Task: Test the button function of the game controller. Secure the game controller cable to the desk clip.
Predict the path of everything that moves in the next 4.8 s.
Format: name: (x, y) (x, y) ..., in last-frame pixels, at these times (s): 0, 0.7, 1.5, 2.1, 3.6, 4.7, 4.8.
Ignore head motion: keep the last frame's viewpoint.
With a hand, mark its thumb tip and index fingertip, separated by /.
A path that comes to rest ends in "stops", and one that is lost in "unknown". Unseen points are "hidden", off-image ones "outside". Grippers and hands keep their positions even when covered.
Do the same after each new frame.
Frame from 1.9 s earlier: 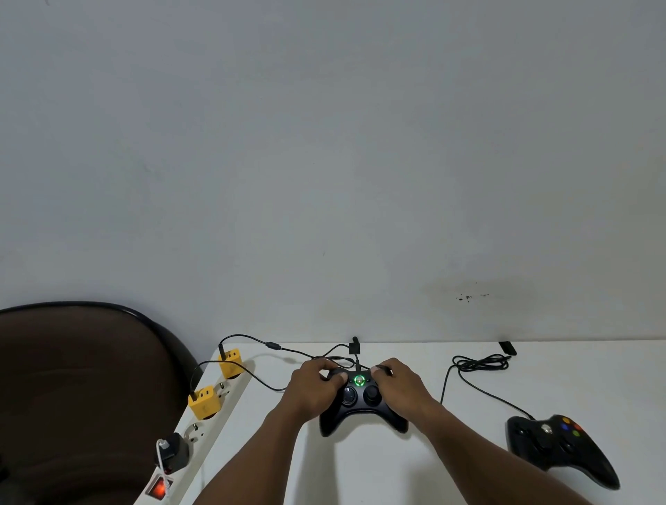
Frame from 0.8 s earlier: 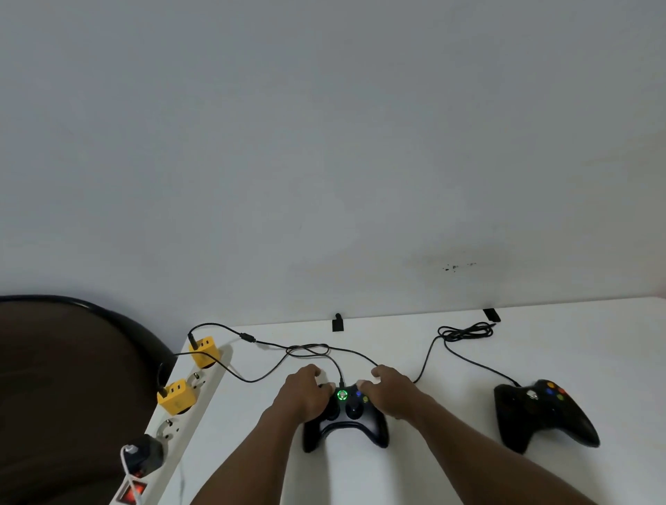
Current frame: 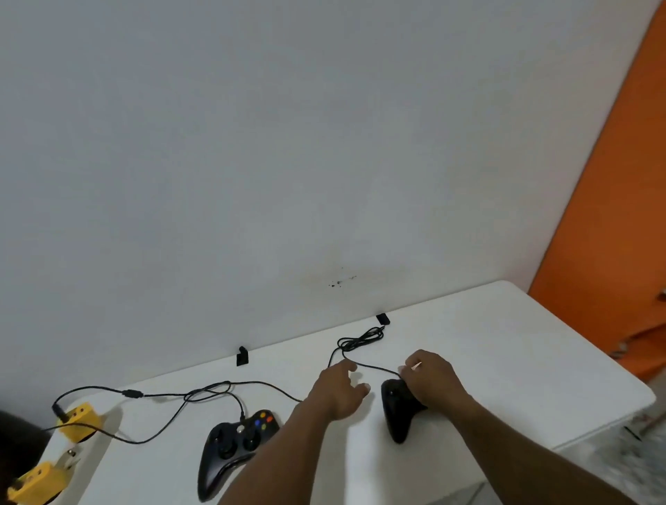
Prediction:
black game controller: (406, 402) (414, 404) (402, 364) (403, 379) (397, 395) stops
black controller cable with inline connector: (206, 393) (206, 393) (206, 393) (206, 393) (206, 393) (217, 395) (220, 393)
left hand: (369, 386)/(356, 369) (391, 410)/(386, 390) (391, 381)/(385, 353) (386, 387)/(382, 365) (271, 387)/(270, 378) (206, 389)/(211, 387) (207, 388)/(211, 387)
right hand: (401, 368)/(406, 369) (412, 376)/(430, 380) (413, 346)/(433, 345) (410, 356)/(426, 361) (321, 364)/(327, 354) (240, 352)/(240, 353) (242, 352)/(242, 354)

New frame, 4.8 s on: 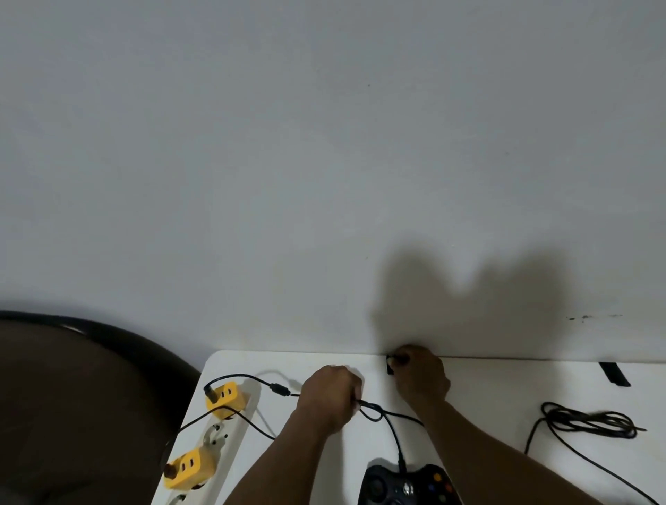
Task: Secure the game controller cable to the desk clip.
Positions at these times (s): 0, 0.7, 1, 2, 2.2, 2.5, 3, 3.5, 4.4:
black controller cable with inline connector: (366, 407) (366, 410) (366, 407) (388, 367) (387, 364) (385, 370) (387, 369) stops
left hand: (353, 397)/(356, 394) (347, 404)/(356, 401) (348, 406)/(357, 396) (385, 368)/(390, 363) (381, 363)/(382, 352) (376, 365)/(377, 362) (368, 368)/(372, 369) (369, 367)/(374, 366) (369, 366)/(376, 365)
right hand: (395, 358)/(392, 359) (404, 395)/(393, 392) (410, 413)/(395, 399) (411, 375)/(413, 366) (406, 367)/(410, 363) (403, 372)/(401, 362) (396, 375)/(391, 370) (394, 365)/(393, 366) (404, 365)/(394, 361)

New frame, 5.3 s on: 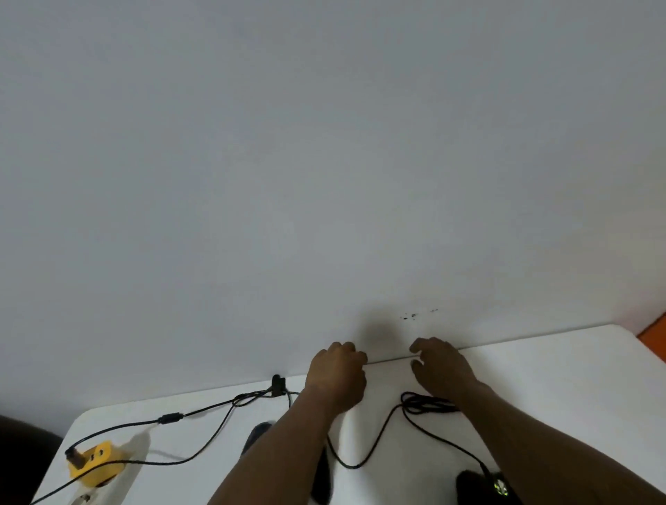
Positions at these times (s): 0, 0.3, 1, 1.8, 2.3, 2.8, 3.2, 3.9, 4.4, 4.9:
coiled black controller cable: (429, 403) (429, 403) (455, 401) (450, 401) (438, 364) (461, 364) (452, 360) (449, 365) (455, 363) (446, 358)
left hand: (361, 367)/(363, 356) (421, 371)/(420, 354) (437, 379)/(437, 367) (444, 415)/(438, 381) (419, 372)/(422, 368) (450, 365)/(452, 361) (450, 361)/(452, 355) (455, 385)/(463, 374) (456, 381)/(457, 377) (451, 373)/(460, 368)
right hand: (413, 362)/(410, 350) (474, 355)/(465, 348) (462, 351)/(456, 353) (506, 396)/(483, 393) (480, 403)/(476, 395) (500, 383)/(483, 380) (484, 374)/(472, 363) (468, 367)/(467, 363) (468, 357)/(466, 361) (468, 350)/(459, 353)

